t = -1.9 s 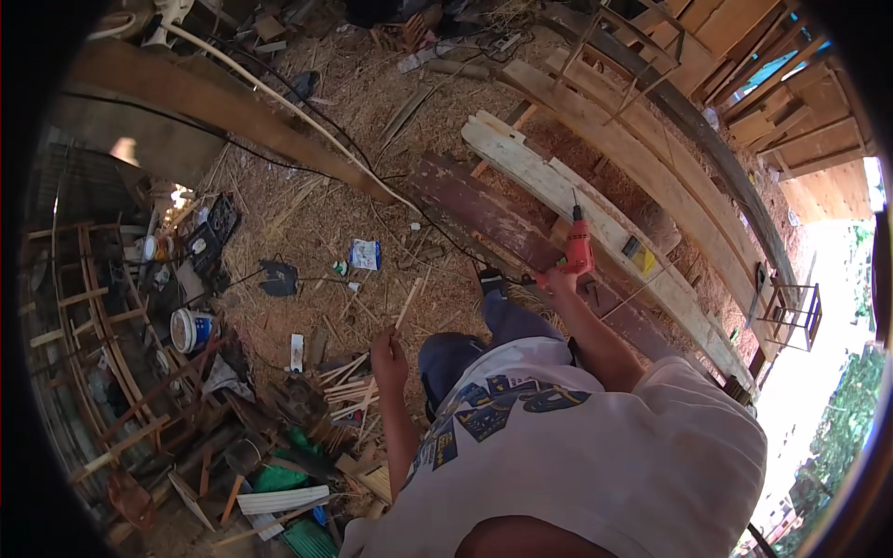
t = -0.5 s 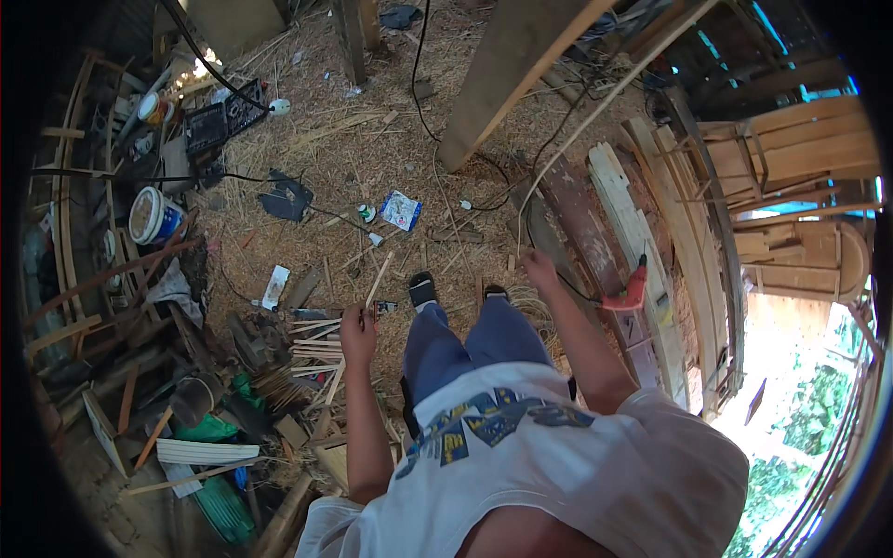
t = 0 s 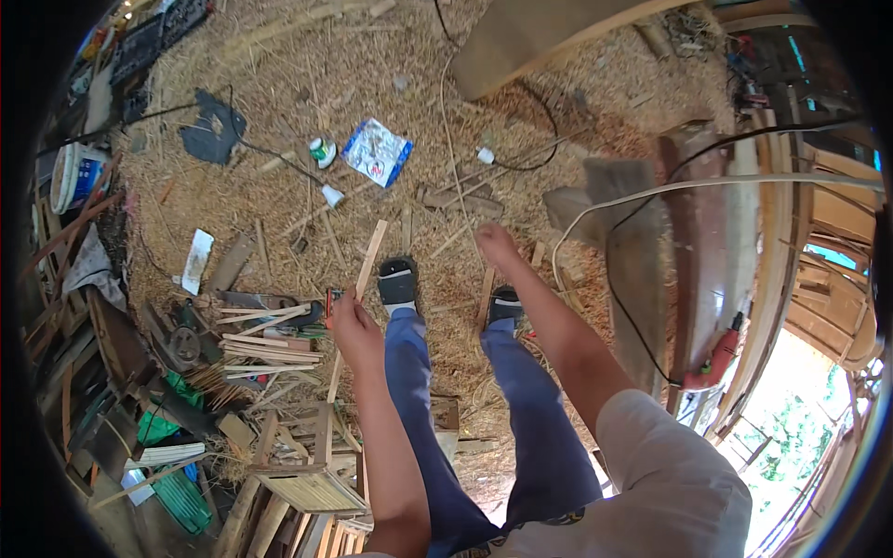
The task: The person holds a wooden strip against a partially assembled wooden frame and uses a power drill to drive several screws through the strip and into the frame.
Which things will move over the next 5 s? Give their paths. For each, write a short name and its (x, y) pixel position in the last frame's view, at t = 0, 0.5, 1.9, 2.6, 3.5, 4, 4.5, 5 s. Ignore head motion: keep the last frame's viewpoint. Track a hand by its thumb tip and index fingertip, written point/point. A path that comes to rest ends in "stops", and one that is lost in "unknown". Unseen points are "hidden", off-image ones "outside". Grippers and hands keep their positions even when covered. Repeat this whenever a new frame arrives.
thin pale wooden strip: (356, 300) (354, 285) (391, 247) (430, 240) (424, 248) (401, 285) (419, 262) (410, 256)
white extension cord with power strip: (455, 174) (455, 174) (471, 215) (463, 229) (451, 250) (430, 283) (444, 269) (439, 262)
left hand: (354, 300)/(353, 286) (348, 285)/(351, 275) (409, 230)/(411, 228) (458, 217)/(458, 228) (449, 243)/(450, 253) (420, 274)/(423, 286) (438, 252)/(441, 258) (433, 241)/(436, 248)
right hand: (473, 229)/(479, 225) (444, 179)/(461, 172) (480, 268)/(477, 261) (470, 292)/(470, 280) (456, 329)/(455, 323) (444, 367)/(442, 360) (459, 363)/(456, 353) (465, 337)/(469, 333)

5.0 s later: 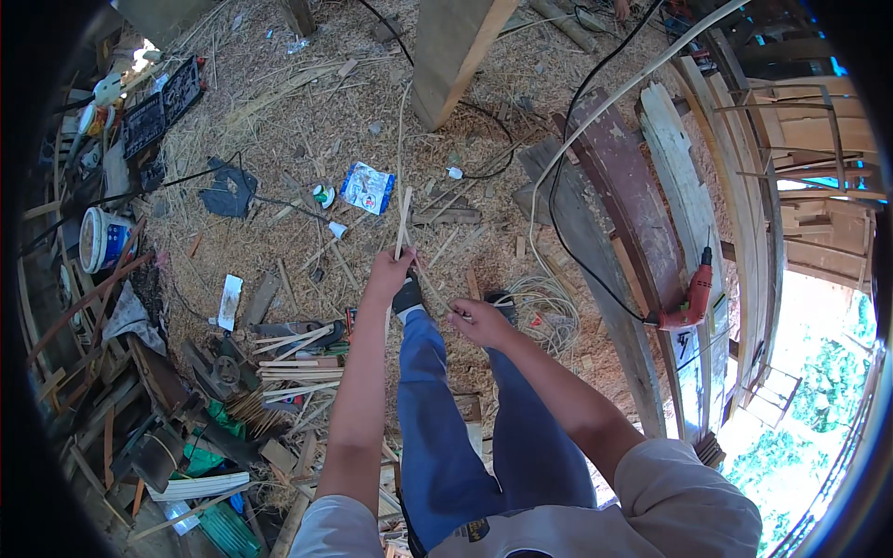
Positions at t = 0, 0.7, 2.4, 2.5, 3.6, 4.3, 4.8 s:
thin pale wooden strip: (396, 259) (397, 256) (420, 239) (420, 238) (357, 363) (314, 312) (342, 431)
white extension cord with power strip: (412, 254) (414, 247) (432, 234) (433, 234) (372, 343) (322, 274) (330, 381)
left hand: (411, 244)/(416, 251) (414, 239)/(418, 243) (428, 213)/(439, 217) (426, 211)/(437, 215) (375, 339)/(387, 357) (303, 277)/(324, 285) (318, 415)/(340, 408)
right hand: (447, 312)/(451, 311) (453, 303)/(451, 289) (478, 323)/(477, 318) (479, 319)/(478, 316) (457, 347)/(457, 349) (450, 352)/(453, 347) (493, 376)/(494, 373)

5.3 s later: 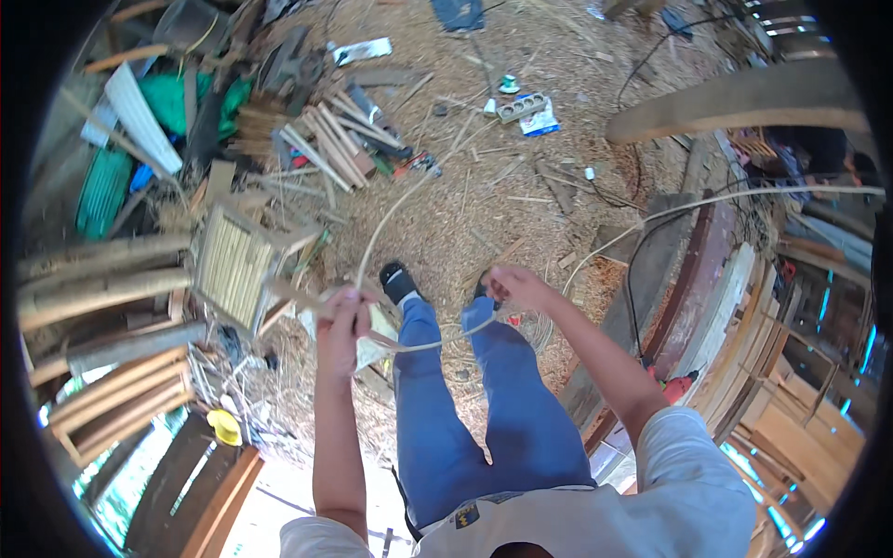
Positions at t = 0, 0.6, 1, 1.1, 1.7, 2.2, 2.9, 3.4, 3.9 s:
thin pale wooden strip: (335, 312) (312, 378) (325, 353) (322, 339) (260, 306) (260, 319) (245, 301) (254, 289) (254, 289)
white extension cord with power strip: (522, 107) (414, 157) (419, 143) (416, 141) (246, 230) (311, 215) (293, 228) (298, 217) (356, 203)
left hand: (341, 285)/(363, 297) (340, 358)/(356, 370) (335, 347)/(341, 344) (338, 334)/(344, 331) (270, 304)/(272, 303) (267, 312)/(264, 308) (261, 289)/(258, 284) (266, 287)/(257, 276) (363, 240)/(361, 226)
right hand: (491, 266)/(485, 286) (421, 205)/(406, 214) (418, 175)/(411, 176) (412, 165)/(402, 165) (318, 169)/(313, 177) (397, 227)/(401, 220) (333, 269)/(333, 265) (346, 272)/(343, 268) (478, 265)/(477, 257)

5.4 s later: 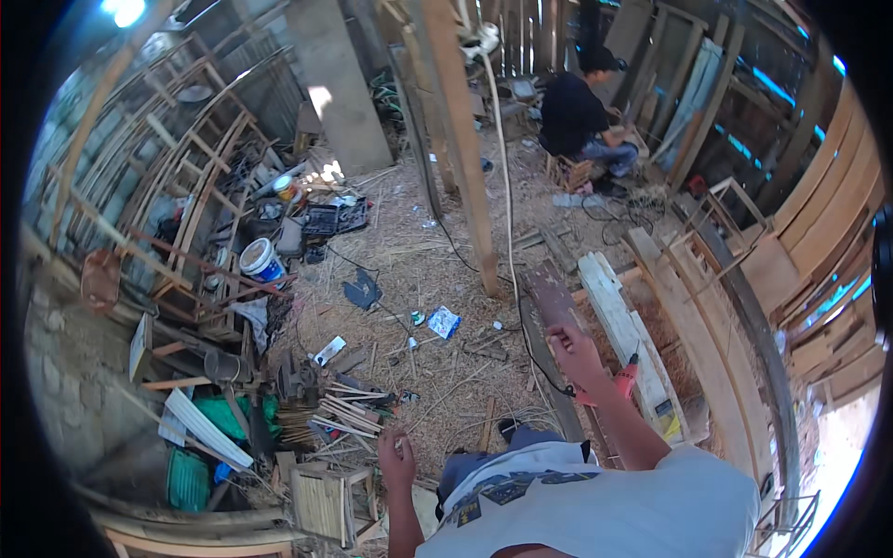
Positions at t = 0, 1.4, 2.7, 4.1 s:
left hand: (406, 437)/(404, 433) (363, 389)/(362, 386) (470, 72)/(469, 47) (472, 68)/(470, 59)
right hand: (551, 337)/(550, 328) (514, 156)/(510, 149) (489, 62)/(492, 64) (511, 74)/(516, 75)

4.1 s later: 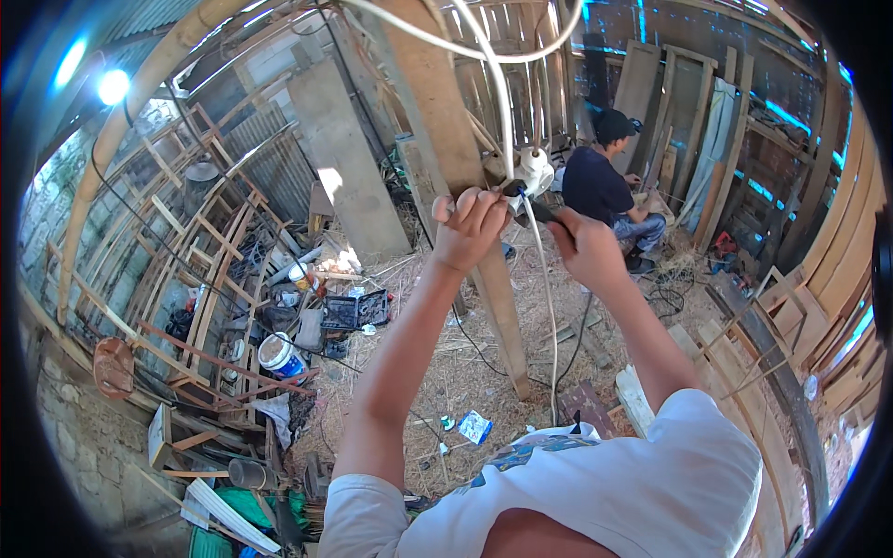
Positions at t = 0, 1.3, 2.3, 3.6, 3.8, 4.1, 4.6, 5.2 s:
red corded power drill: (629, 532) (629, 532) (655, 493) (650, 493) (656, 482) (586, 498) (407, 556) outside
left hand: (503, 209)/(501, 202) (432, 470)/(432, 466) (520, 513)/(523, 509) outside/(494, 555) outside outside outside outside
right hand: (555, 224)/(561, 223) (742, 467)/(743, 459) (651, 492)/(647, 497) (638, 488)/(638, 490) (640, 482)/(643, 484) (576, 517)/(591, 507) outside outside

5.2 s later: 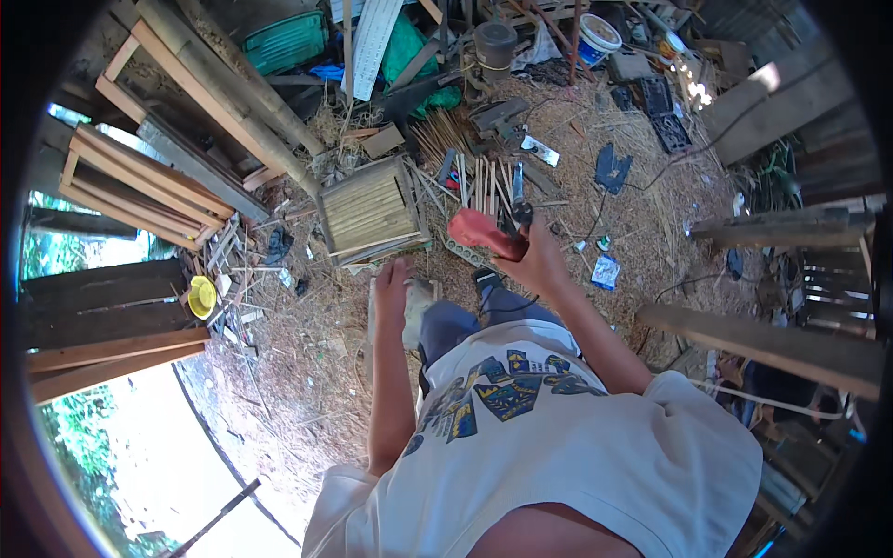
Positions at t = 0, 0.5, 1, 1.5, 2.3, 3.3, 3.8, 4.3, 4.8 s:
red corded power drill: (481, 233) (472, 222) (456, 213) (426, 198) (420, 208) (339, 218) (350, 208) (363, 236) (374, 232)
left hand: (398, 257)/(408, 255) (435, 226)/(436, 214) (433, 228)/(414, 207) (394, 189)/(394, 177) (374, 174)/(389, 182) (285, 196)/(314, 191) (307, 165)/(335, 175) (334, 202)/(360, 203) (348, 212)/(378, 204)
right hand: (496, 256)/(524, 221) (493, 232)/(506, 186) (476, 217)/(481, 166) (435, 200)/(447, 146) (508, 158)/(503, 175) (525, 187)/(528, 185) (499, 229)/(506, 229) (474, 243)/(479, 243) (476, 249)/(478, 251)

